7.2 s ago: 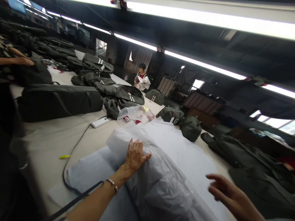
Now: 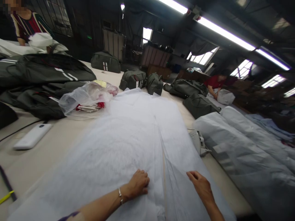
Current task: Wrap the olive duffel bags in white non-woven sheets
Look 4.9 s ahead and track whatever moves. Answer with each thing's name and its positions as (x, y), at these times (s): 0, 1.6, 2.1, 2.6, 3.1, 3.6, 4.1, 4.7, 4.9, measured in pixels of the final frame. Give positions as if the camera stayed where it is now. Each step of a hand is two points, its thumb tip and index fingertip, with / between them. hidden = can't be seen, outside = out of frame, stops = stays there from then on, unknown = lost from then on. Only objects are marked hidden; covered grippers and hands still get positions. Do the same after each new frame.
white non-woven sheet: (113, 166) (104, 149) (115, 137) (122, 129) (127, 125) (132, 122) stops
white non-woven sheet: (184, 163) (177, 150) (177, 150) (172, 126) (176, 121) stops
left hand: (147, 196)/(145, 188) (139, 179)/(142, 172) unknown

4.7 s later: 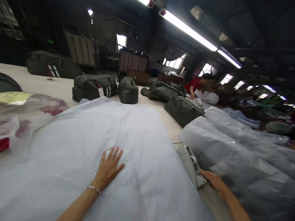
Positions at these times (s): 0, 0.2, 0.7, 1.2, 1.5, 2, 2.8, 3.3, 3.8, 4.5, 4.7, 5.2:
white non-woven sheet: (69, 166) (69, 166) (69, 166) (69, 166) (69, 166) (69, 166) (69, 166) (69, 166) (69, 166) (56, 188) (30, 217) outside
white non-woven sheet: (157, 163) (157, 163) (157, 163) (157, 163) (157, 163) (157, 163) (157, 163) (157, 163) (157, 163) (144, 155) (144, 165) (153, 208)
piece of clear tape: hidden (199, 171) (171, 157) (142, 143) (124, 135) (119, 133) (125, 134) (125, 134) (125, 134) hidden hidden hidden
left hand: (122, 163)/(122, 151) (121, 163)/(121, 151) (122, 165)/(122, 152) (124, 166)/(122, 151) (124, 167)/(122, 152) (125, 168)/(122, 151) (124, 168)/(122, 151) (125, 167)/(122, 151) (125, 165)/(123, 150) (121, 157)/(121, 145) outside/(100, 190) outside

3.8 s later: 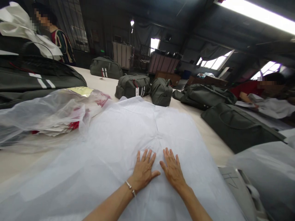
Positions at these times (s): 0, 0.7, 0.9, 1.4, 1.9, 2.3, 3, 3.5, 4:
white non-woven sheet: (113, 169) (111, 179) (95, 196) outside hidden hidden hidden outside outside
white non-woven sheet: (189, 160) (191, 174) (192, 188) outside outside outside outside outside outside
left hand: (158, 173)/(156, 154) (156, 163)/(156, 149) outside/(138, 194) outside outside outside outside outside outside
right hand: (161, 159)/(164, 149) (165, 178)/(168, 161) outside outside unknown

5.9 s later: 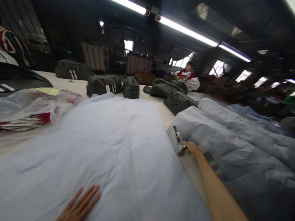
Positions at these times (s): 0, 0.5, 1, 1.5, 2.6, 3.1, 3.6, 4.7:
white non-woven sheet: (67, 166) (67, 166) (67, 166) (67, 166) (67, 166) (46, 183) (30, 202) outside
white non-woven sheet: (150, 163) (150, 163) (150, 163) (150, 163) (150, 163) (151, 141) (149, 159) (157, 196)
piece of clear tape: (183, 144) (183, 152) (181, 162) (103, 168) hidden hidden (118, 136) hidden
left hand: outside/(101, 197) outside/(100, 197) outside/(101, 195) outside/(99, 198) outside/(103, 190) (107, 177)/(110, 164) (97, 193)/(102, 173) outside

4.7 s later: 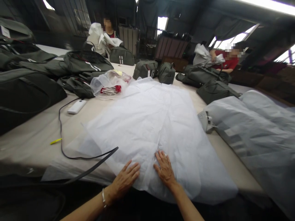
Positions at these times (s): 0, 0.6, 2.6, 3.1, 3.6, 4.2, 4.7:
white non-woven sheet: (127, 132) (129, 139) (125, 131) stops
white non-woven sheet: (189, 141) (192, 143) (184, 133) stops
piece of clear tape: hidden hidden (212, 122) (215, 126) (194, 145) (146, 186) (154, 180)
right hand: (155, 163)/(155, 153) (155, 164)/(156, 153) (215, 121)/(215, 122) (216, 127)/(218, 128) unknown

